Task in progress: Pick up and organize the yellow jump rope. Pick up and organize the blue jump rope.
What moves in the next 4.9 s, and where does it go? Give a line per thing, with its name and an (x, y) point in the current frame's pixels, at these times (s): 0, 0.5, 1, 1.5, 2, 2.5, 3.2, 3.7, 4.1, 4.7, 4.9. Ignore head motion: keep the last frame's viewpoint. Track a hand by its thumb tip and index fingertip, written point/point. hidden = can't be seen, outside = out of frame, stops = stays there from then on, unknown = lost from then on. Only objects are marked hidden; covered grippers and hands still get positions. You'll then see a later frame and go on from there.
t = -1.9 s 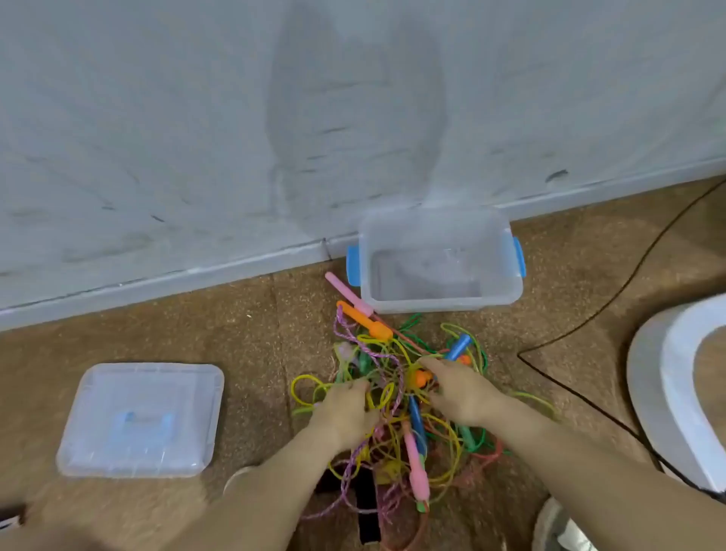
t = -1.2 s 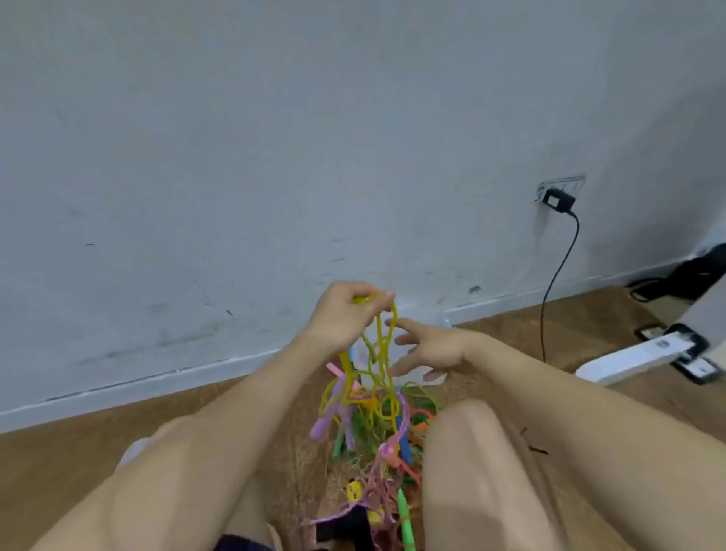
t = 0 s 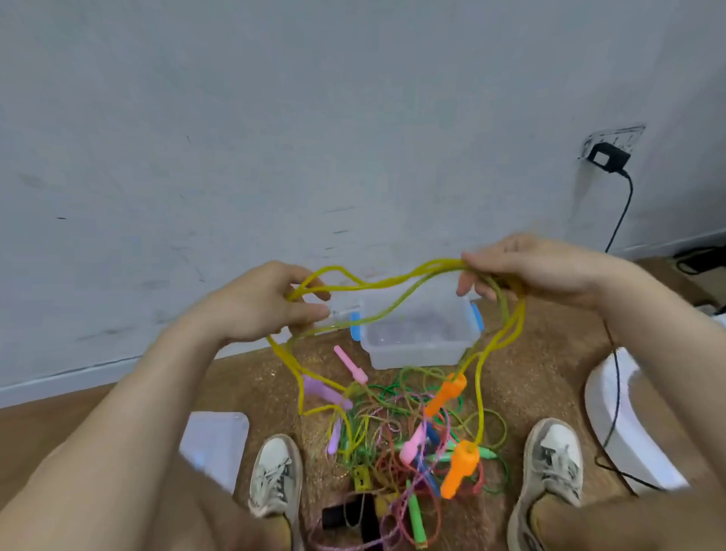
yellow jump rope with orange handles: (391, 284) (357, 313) (368, 441) (364, 426) (341, 365) (336, 345) (309, 438) stops
jump rope with blue handles: (428, 454) (428, 454) (428, 454) (413, 449) (395, 354) (368, 327) (390, 290) (368, 255) (348, 235) (352, 229) (333, 227)
pink jump rope with pink handles: (411, 452) (411, 452) (411, 452) (412, 452) (394, 389) (394, 407) (406, 438) stops
dark green jump rope with bright green handles: (448, 454) (448, 454) (448, 454) (448, 454) (425, 382) (431, 381) (437, 426) stops
jump rope with lilac handles: (331, 392) (324, 401) (324, 429) stops
purple braided jump rope with black handles: (374, 511) (374, 511) (374, 511) (374, 511) (383, 437) (406, 422) (387, 486) stops
left hand: (331, 308)/(330, 304) (318, 252)/(313, 294) (338, 432)/(345, 433) (412, 431)/(412, 426) (362, 331)/(346, 332) (365, 264)/(366, 277) (330, 235)/(339, 247) (380, 206)/(391, 219) (300, 234)/(318, 222) (319, 155)/(334, 198) (255, 127)/(276, 169)
right hand: (460, 255)/(460, 295) (427, 371)/(405, 360) (429, 407)/(433, 386) (394, 424)/(399, 428) (373, 346)/(382, 340) (406, 331)/(411, 336) (407, 219)/(417, 230) (434, 261)/(417, 229) (383, 253)/(378, 277) (373, 323)/(357, 298) (372, 336)/(367, 349)

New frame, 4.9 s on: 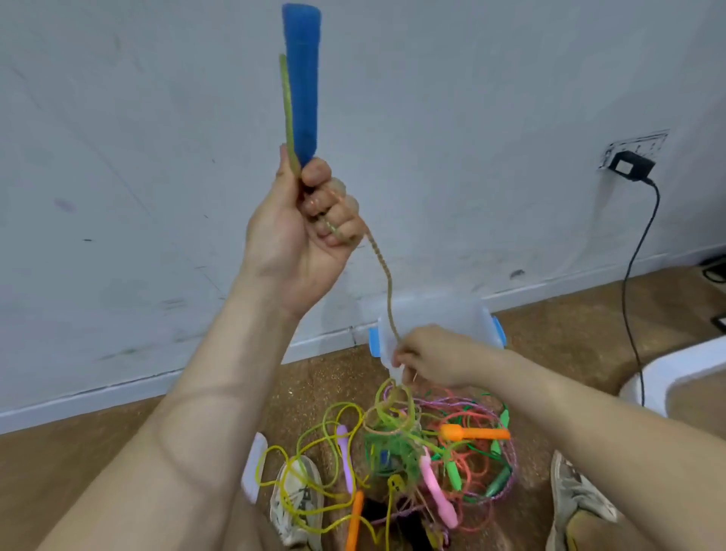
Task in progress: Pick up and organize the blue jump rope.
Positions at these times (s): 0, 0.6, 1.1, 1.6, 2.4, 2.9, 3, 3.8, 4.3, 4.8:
yellow jump rope with orange handles: (329, 471) (339, 451) (383, 417) (419, 361) (398, 385) (391, 397) (395, 379) (382, 373) (375, 333) (392, 382)
jump rope with blue handles: (369, 244) (371, 251) (292, 232) (338, 382) (308, 352) (341, 362) (332, 363) (357, 361) (365, 332) (358, 407)
jump rope with lilac handles: (345, 454) (345, 454) (362, 429) (377, 435) (365, 427) (362, 408) (362, 402) (362, 420) (356, 411) (378, 476)
translucent green jump rope: (388, 449) (381, 360) (391, 361) (413, 335) (353, 309) (363, 323) (361, 334) (375, 320) (407, 330) (384, 407)
left hand: (290, 147)/(314, 188) (370, 201)/(380, 234) (231, 144)/(253, 165) (314, 320)/(283, 347) (218, 245)/(236, 247) (362, 468)/(367, 487) (393, 481)/(390, 471) (340, 310)/(349, 296) (203, 315)/(205, 338) (348, 387)/(358, 328)
right hand: (399, 354)/(395, 368) (446, 140)/(421, 142) (385, 337)/(429, 353) (418, 286)/(415, 312) (403, 300)/(392, 317) (377, 293)/(372, 313) (379, 302)/(377, 325) (409, 303)/(400, 312) (520, 250)/(523, 260) (379, 272)/(379, 296)

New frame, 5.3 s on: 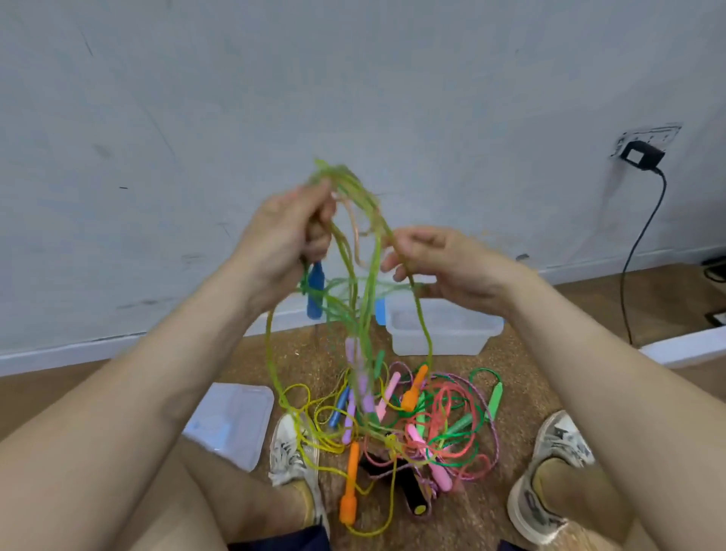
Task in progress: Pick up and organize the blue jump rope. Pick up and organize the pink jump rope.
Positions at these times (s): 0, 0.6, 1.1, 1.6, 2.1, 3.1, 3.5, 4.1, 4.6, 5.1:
yellow jump rope with orange handles: (357, 284) (313, 276) (346, 418) (325, 416) stops
jump rope with blue handles: (323, 307) (251, 311) (327, 332) (294, 360) stops
pink jump rope with pink handles: (437, 420) (437, 420) (429, 396) (432, 374) (439, 186) (358, 156) (352, 196) (388, 206) (358, 211) (409, 217)
dark green jump rope with bright green handles: (463, 423) (463, 423) (463, 423) (463, 423) (432, 358) (407, 386) (443, 353) (430, 335) (422, 287) (410, 339)
jump rope with lilac handles: (358, 381) (291, 356) (309, 353) (349, 400) stops
translucent green jump rope: (346, 307) (230, 327) (278, 369) (290, 371) stops
left hand: (329, 182)/(324, 215) (206, 245)/(215, 265) (338, 373)/(337, 357) (440, 427)/(434, 424) (431, 230)/(440, 230) outside/(288, 17) (263, 127)/(274, 130) (401, 201)/(388, 217) (362, 204)/(349, 224) (444, 257)/(431, 249)
right hand: (388, 249)/(384, 254) (435, 315)/(429, 325) (437, 391)/(431, 385) (429, 356)/(425, 355) (427, 161)/(431, 133) (398, 308)/(393, 311) (412, 266)/(413, 273) (400, 243)/(398, 251) (449, 221)/(433, 211) (409, 245)/(406, 242)

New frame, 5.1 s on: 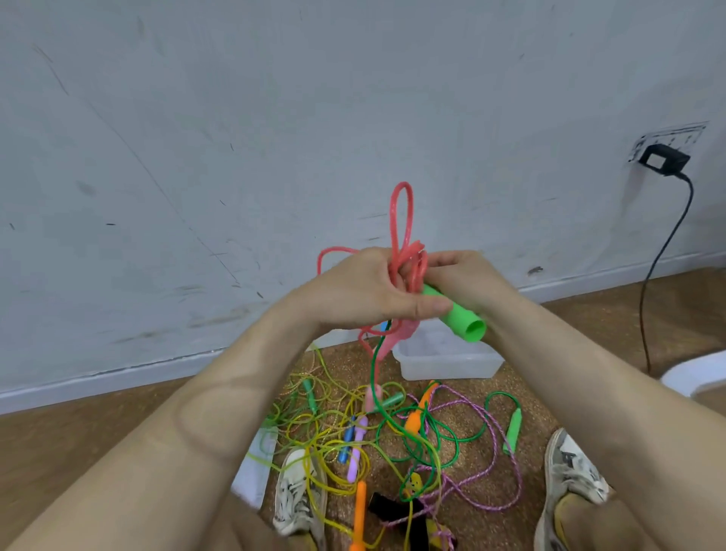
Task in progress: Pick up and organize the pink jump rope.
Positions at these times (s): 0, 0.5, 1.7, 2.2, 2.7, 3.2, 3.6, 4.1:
pink jump rope with pink handles: (399, 278) (380, 280) (323, 245) (309, 265) (318, 323) (379, 370) (371, 340) (402, 307)
dark green jump rope with bright green handles: (414, 392) (409, 422) (425, 442) stops
left hand: (447, 306)/(431, 299) (396, 284)/(388, 275) (314, 188)/(316, 220) (252, 131)/(264, 158) (168, 249)/(177, 266) (374, 318)/(373, 318) (342, 244)/(334, 253) (410, 310)/(377, 300)
right hand: (409, 282)/(405, 279) (411, 269)/(405, 269) (425, 232)/(414, 249) (342, 280)/(312, 334) (365, 318)/(375, 341) (356, 306)/(366, 326) (368, 321)/(362, 319) (390, 247)/(396, 243)

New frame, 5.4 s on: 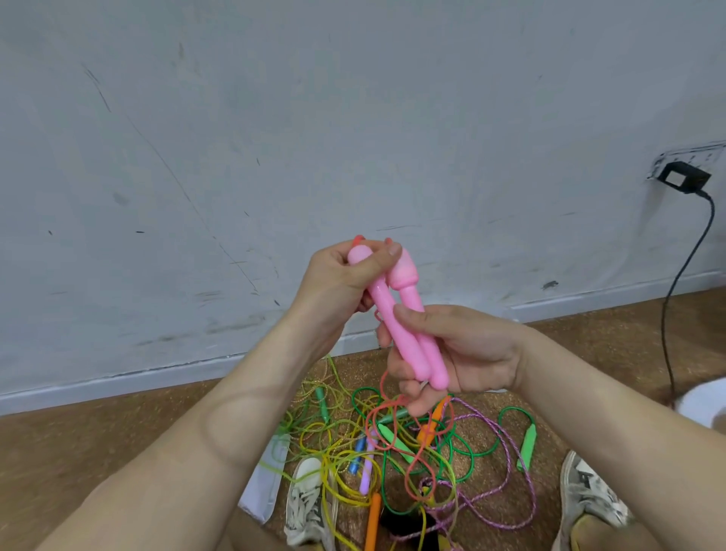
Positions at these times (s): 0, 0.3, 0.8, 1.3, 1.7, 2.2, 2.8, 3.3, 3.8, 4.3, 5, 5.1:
pink jump rope with pink handles: (399, 318) (406, 322) (396, 299) (431, 273) (422, 347) (402, 378) (467, 286) (422, 379) (453, 294) (465, 285) (427, 366) (421, 380)
left hand: (394, 247)/(394, 256) (416, 263)/(416, 277) (345, 189)/(354, 210) (400, 306)/(409, 290) (433, 349)/(429, 324) (452, 354)/(422, 354) (452, 327)/(431, 331) (453, 370)/(436, 351) (428, 310)/(437, 326) (458, 332)/(438, 331) (440, 352)/(395, 340) (443, 357)/(399, 349)
right hand: (390, 315)/(377, 346) (394, 316)/(386, 351) (392, 325)/(400, 338) (439, 309)/(451, 309) (403, 362)/(424, 347) (391, 422)/(425, 399) (481, 319)/(498, 320) (459, 361)/(447, 355) (456, 334)/(495, 332) (476, 313)/(490, 314) (459, 346)/(443, 347) (444, 352)/(431, 350)

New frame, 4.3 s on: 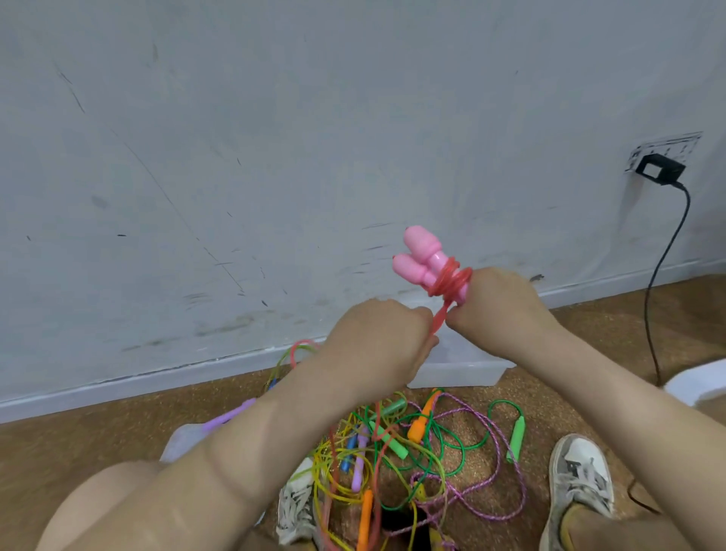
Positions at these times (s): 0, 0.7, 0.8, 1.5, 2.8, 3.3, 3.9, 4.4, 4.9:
pink jump rope with pink handles: (442, 278) (405, 359) (399, 373) (465, 236) (442, 279) (404, 348) (456, 257) (441, 303) (442, 362)
left hand: (436, 325)/(417, 324) (416, 344)/(373, 334) (418, 349)/(375, 343) (416, 392)/(419, 400) (432, 327)/(408, 330) (405, 326)/(407, 317) (430, 281)/(438, 302) (402, 355)/(409, 341) (449, 369)/(415, 343)
right hand: (455, 306)/(468, 306) (438, 339)/(423, 340) (422, 344)/(410, 343) (429, 266)/(454, 268) (454, 305)/(462, 291) (427, 335)/(418, 319) (447, 308)/(463, 290) (462, 320)/(465, 315) (468, 342)/(452, 344)

